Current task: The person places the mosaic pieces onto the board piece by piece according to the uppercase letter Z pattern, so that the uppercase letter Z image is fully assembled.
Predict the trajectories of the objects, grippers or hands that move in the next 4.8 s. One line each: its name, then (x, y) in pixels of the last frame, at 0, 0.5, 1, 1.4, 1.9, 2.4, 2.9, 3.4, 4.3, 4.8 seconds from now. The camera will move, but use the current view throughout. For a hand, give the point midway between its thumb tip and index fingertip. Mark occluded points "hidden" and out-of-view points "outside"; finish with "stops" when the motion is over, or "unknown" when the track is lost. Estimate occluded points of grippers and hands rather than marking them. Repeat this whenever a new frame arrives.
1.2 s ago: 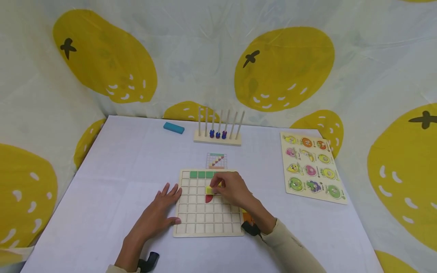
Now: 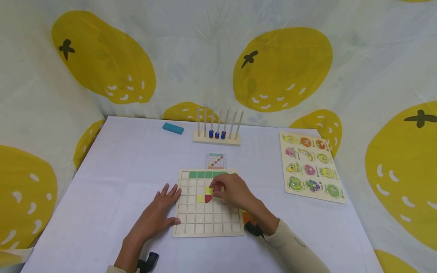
red quarter-circle tile: (252, 209) (252, 209) (252, 207) (252, 207) (230, 205) (204, 208) (199, 208) stops
right hand: (215, 193) (248, 198) (256, 211) (254, 209) (234, 206) (208, 209) (203, 208) (204, 207) (247, 208) (251, 210)

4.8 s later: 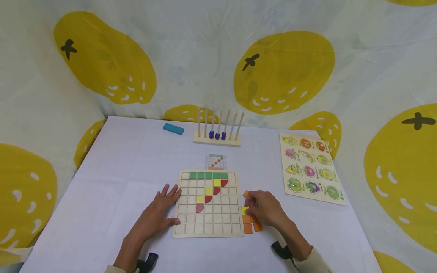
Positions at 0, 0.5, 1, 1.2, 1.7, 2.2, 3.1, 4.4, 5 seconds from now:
yellow square tile: (245, 210) (233, 206) (203, 210) (195, 209) (191, 209) stops
orange square tile: (247, 219) (247, 219) (247, 219) (247, 219) (247, 219) (247, 219) (247, 220) (248, 226) (219, 216)
right hand: (251, 211) (239, 207) (209, 210) (201, 209) (195, 209) (206, 207) (249, 220) (251, 226) (224, 217)

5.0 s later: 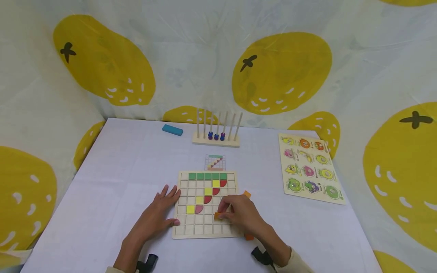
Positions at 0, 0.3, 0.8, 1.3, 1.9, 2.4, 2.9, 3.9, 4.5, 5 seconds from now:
orange square tile: (218, 216) (203, 217) (190, 218) stops
orange square tile: (247, 194) (247, 194) (247, 194) (247, 194) (247, 195) (246, 195) (244, 197) (203, 218) (199, 219) (199, 219)
right hand: (223, 217) (207, 217) (194, 217) (197, 218) (235, 197) (251, 198) (250, 198) (206, 218) (202, 221) (218, 219)

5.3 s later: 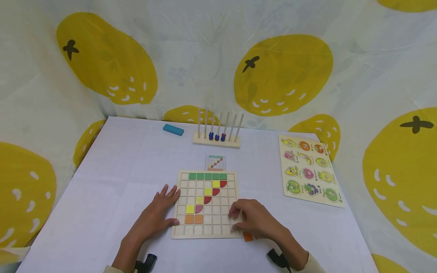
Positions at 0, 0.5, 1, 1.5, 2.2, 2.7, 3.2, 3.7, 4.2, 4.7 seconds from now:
orange square tile: (248, 237) (248, 237) (248, 230) (226, 221) (216, 211) (210, 219) stops
right hand: (235, 225) (251, 237) (253, 232) (232, 221) (220, 215) (213, 222) (211, 222) (213, 223) (243, 215) (258, 223)

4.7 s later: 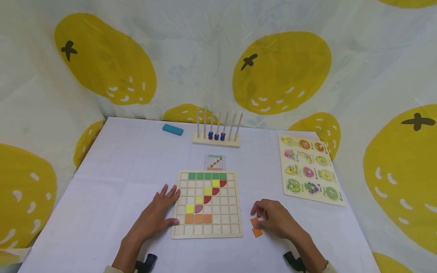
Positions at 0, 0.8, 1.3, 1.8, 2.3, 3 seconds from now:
orange square tile: (255, 223) (240, 214) (217, 215) (216, 219) stops
right hand: (258, 223) (245, 214) (221, 215) (221, 220) (247, 222) (255, 229)

